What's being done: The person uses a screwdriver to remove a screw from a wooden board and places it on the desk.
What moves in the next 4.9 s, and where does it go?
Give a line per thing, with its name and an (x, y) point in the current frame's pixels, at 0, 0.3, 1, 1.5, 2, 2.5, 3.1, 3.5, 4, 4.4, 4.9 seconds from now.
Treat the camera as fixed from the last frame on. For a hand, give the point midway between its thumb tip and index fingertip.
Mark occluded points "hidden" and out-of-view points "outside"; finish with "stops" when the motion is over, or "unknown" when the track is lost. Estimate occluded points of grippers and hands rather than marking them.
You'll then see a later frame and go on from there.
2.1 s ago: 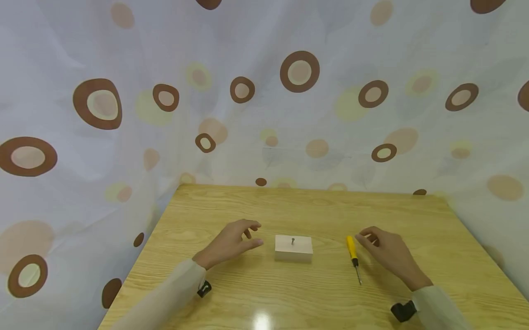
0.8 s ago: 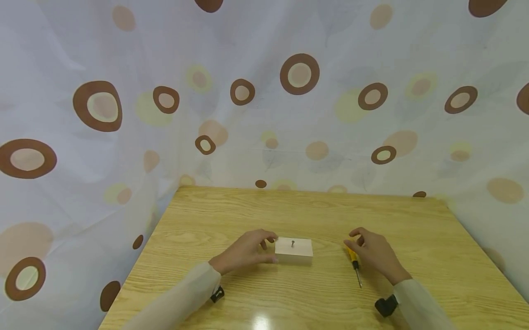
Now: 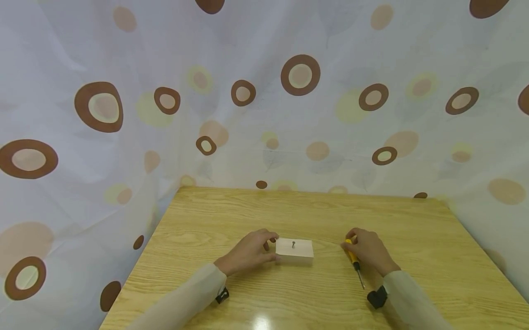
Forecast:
yellow-handled screwdriver: (353, 258) (354, 258) (352, 248) (346, 241) (340, 233) (332, 228) (316, 220) (305, 219) (300, 222) stops
right hand: (346, 238) (348, 238) (348, 224) (343, 218) (339, 212) (334, 208) (320, 203) (311, 203) (305, 206) (300, 208) (298, 211)

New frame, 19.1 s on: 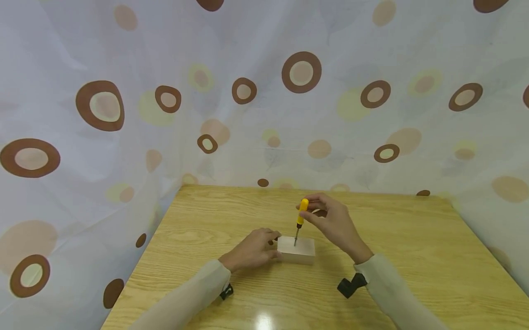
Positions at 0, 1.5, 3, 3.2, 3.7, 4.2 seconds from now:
yellow-handled screwdriver: (300, 219) (302, 218) (318, 215) (320, 217) (332, 222) (345, 230)
right hand: (306, 207) (307, 203) (323, 198) (326, 200) (336, 203) (347, 210)

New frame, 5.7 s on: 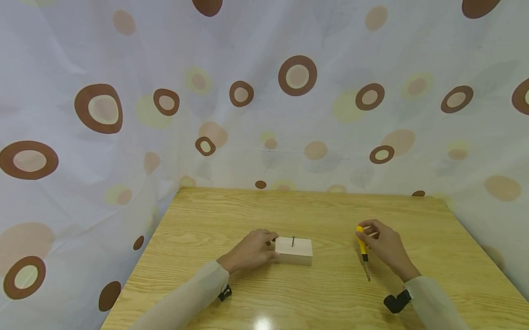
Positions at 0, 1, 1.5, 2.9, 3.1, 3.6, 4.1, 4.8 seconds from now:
right hand: (360, 226) (357, 232) (357, 234) (333, 239) (329, 240) (322, 241) (340, 235) (362, 237)

